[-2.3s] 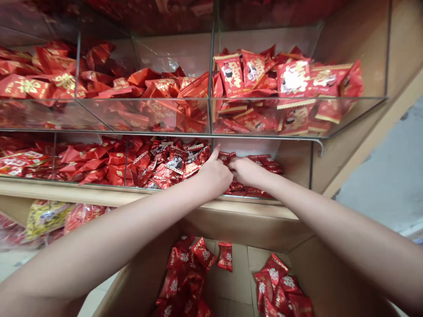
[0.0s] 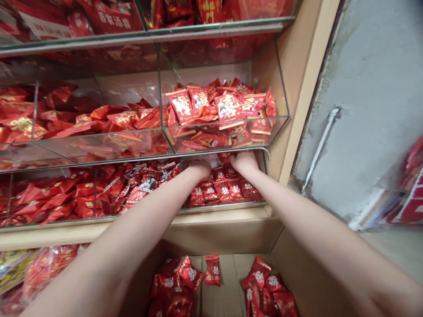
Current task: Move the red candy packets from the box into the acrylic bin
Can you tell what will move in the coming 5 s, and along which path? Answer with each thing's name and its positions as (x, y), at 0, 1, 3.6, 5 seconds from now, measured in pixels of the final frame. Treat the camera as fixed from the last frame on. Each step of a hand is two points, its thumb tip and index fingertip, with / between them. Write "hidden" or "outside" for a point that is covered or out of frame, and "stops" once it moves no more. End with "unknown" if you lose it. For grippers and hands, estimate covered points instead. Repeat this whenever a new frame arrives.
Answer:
red candy packet: (225, 158) (212, 209) hidden hidden
left hand: (211, 177)/(207, 174) (212, 203)/(217, 204) unknown
right hand: (231, 154)/(230, 154) (217, 209)/(220, 201) (207, 170)/(210, 168) (218, 185)/(218, 186)

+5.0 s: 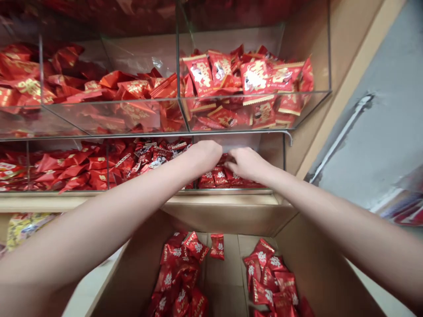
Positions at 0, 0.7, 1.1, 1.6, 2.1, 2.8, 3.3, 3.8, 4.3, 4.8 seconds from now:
red candy packet: hidden hidden (217, 220) (221, 222) (222, 210) (223, 214) (223, 211) (224, 212) (228, 219) (230, 222)
right hand: (229, 168)/(228, 170) outside (218, 221)/(225, 227) (225, 217)/(233, 221) (230, 210)/(234, 208) (237, 213)/(239, 224) (226, 214)/(220, 207) (230, 208)/(234, 212) (229, 209)/(229, 208) (231, 205)/(230, 212)

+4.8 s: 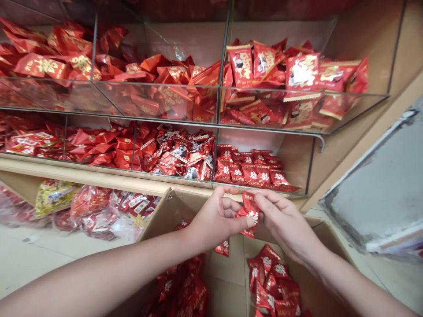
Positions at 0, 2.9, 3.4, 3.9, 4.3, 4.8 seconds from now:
red candy packet: hidden hidden hidden hidden (240, 227) (249, 234)
left hand: (260, 225)/(242, 200) (249, 148)/(249, 144) (236, 283)/(238, 279) (233, 256)/(240, 249) (245, 219)/(249, 204) (255, 231)/(249, 204)

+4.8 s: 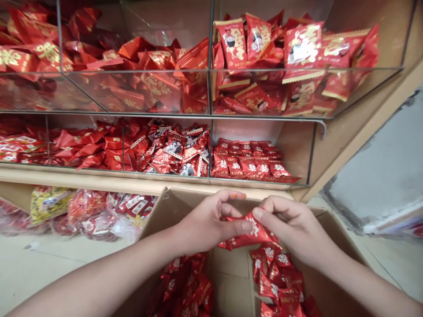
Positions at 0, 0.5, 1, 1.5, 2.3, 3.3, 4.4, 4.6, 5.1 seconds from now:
red candy packet: (250, 231) (246, 221) (244, 220) (271, 177) (244, 151) (227, 152) (236, 165) stops
left hand: (256, 228)/(248, 199) (253, 224)/(240, 196) (247, 218)/(237, 189) (235, 169)/(240, 166) (224, 165)/(224, 170) (220, 168)/(221, 173) (226, 164)/(238, 160) (228, 166)/(238, 161) (231, 172)/(237, 163)
right hand: (254, 212)/(269, 229) (250, 215)/(255, 224) (242, 221)/(244, 218) (271, 183)/(263, 176) (242, 147)/(244, 147) (226, 150)/(226, 152) (239, 153)/(237, 151) (242, 166)/(242, 160) (244, 162)/(246, 161)

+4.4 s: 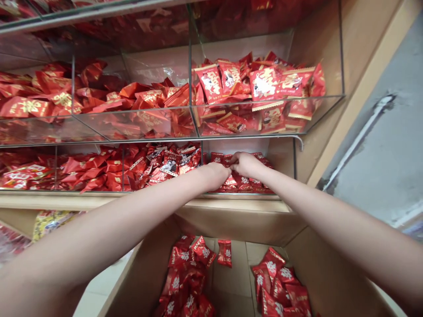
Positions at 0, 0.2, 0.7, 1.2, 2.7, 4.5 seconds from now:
red candy packet: (231, 179) (231, 181) (232, 179) (235, 178) (213, 181) (213, 181)
left hand: (220, 180)/(232, 174) (221, 181)/(231, 175) (225, 187)/(230, 177) (235, 188)/(231, 176) (197, 165)/(201, 158) (230, 177)/(230, 173)
right hand: (232, 167)/(231, 165) (236, 180)/(236, 173) (238, 176)/(241, 174) (245, 182)/(241, 173) (220, 184)/(217, 187) (212, 162)/(213, 159)

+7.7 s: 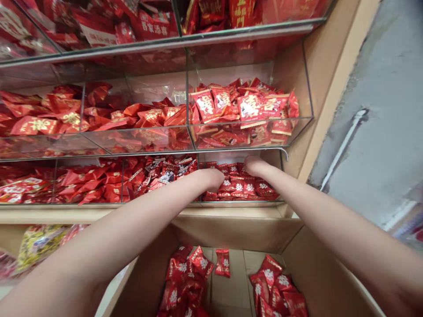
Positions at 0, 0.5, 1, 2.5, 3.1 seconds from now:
red candy packet: (223, 262) (223, 262) hidden (224, 224) (221, 227)
left hand: (218, 189)/(219, 189) outside/(226, 306) (219, 261)/(222, 261) (220, 222)/(214, 204) (222, 224)/(212, 201)

